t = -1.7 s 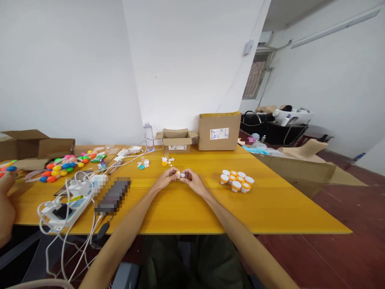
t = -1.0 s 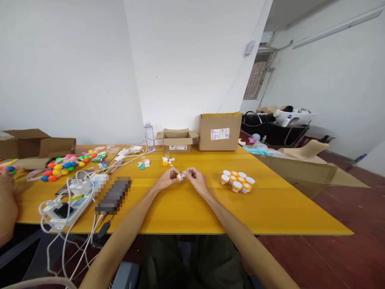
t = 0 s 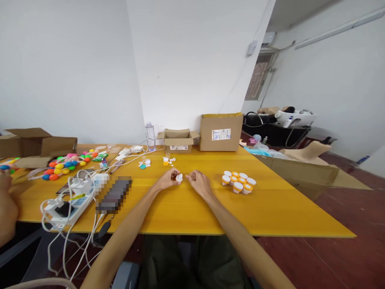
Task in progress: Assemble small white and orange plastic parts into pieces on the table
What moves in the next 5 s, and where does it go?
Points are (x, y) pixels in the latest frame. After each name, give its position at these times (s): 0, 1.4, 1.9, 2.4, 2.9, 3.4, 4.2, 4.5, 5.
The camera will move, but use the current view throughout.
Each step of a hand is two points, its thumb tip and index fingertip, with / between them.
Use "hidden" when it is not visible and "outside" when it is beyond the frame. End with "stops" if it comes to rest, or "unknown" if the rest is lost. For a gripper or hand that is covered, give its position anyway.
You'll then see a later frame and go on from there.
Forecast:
clear plastic cup: (189, 177) (190, 176) (190, 176) (189, 171) (187, 164) stops
right hand: (187, 177)/(189, 178) (188, 171)/(190, 172) (185, 171)/(190, 172) (185, 169)/(190, 168) (182, 165)/(187, 160) (183, 177)/(180, 174) (178, 182)/(177, 179) stops

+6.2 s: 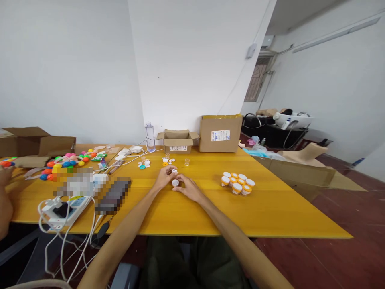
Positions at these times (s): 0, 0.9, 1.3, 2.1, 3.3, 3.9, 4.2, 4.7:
small white plastic piece: (174, 172) (181, 175) (181, 175) (182, 175) (183, 174) (188, 171) (187, 170) (183, 173)
left hand: (178, 173)/(177, 171) (183, 176)/(182, 174) (183, 178)/(182, 176) (183, 178)/(183, 175) (183, 175)/(183, 174) (180, 175)/(179, 174) (180, 175)/(179, 175) (182, 172)/(182, 177)
right hand: (173, 189)/(173, 181) (181, 173)/(180, 180) (182, 172)/(183, 182) (182, 173)/(183, 183) (184, 171)/(184, 182) (189, 168)/(186, 177) (189, 168)/(185, 176) (182, 173)/(180, 176)

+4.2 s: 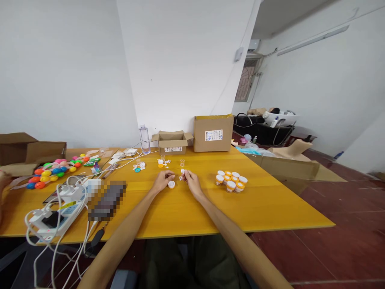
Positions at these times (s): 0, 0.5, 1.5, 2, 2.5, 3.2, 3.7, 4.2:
left hand: (176, 177)/(175, 176) (178, 173)/(178, 179) (180, 179)/(179, 177) (179, 179)/(180, 176) (179, 178)/(179, 175) (179, 179)/(178, 177) (180, 186)/(179, 180) (175, 185)/(177, 183)
right hand: (184, 169)/(181, 177) (177, 175)/(176, 178) (178, 174)/(179, 182) (178, 172)/(179, 182) (181, 170)/(180, 181) (185, 170)/(183, 173) (181, 174)/(181, 175) (180, 182)/(179, 182)

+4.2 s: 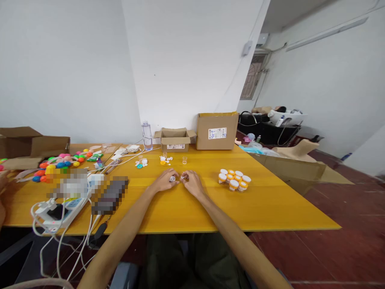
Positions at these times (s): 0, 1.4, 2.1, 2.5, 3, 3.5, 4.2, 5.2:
round white plastic base: (173, 179) (172, 179) (172, 178) (172, 178) (173, 177) (175, 174) (168, 182) (167, 187)
right hand: (182, 179)/(181, 179) (177, 172)/(178, 168) (171, 180)/(169, 182) (173, 180)/(171, 182) (174, 178)/(172, 181) (176, 174)/(174, 178) (169, 184)/(167, 186) (177, 178)/(173, 179)

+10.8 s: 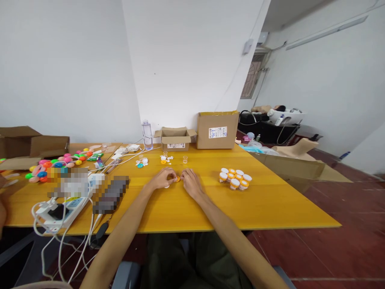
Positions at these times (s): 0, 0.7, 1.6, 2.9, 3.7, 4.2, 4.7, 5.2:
left hand: (177, 180)/(175, 181) (174, 179)/(174, 182) (175, 178)/(175, 181) (176, 172)/(176, 174) (175, 173)/(176, 175) (176, 185)/(175, 180) stops
right hand: (183, 178)/(179, 181) (176, 180)/(174, 181) (174, 181)/(174, 181) (183, 173)/(179, 172) (176, 181)/(171, 183) stops

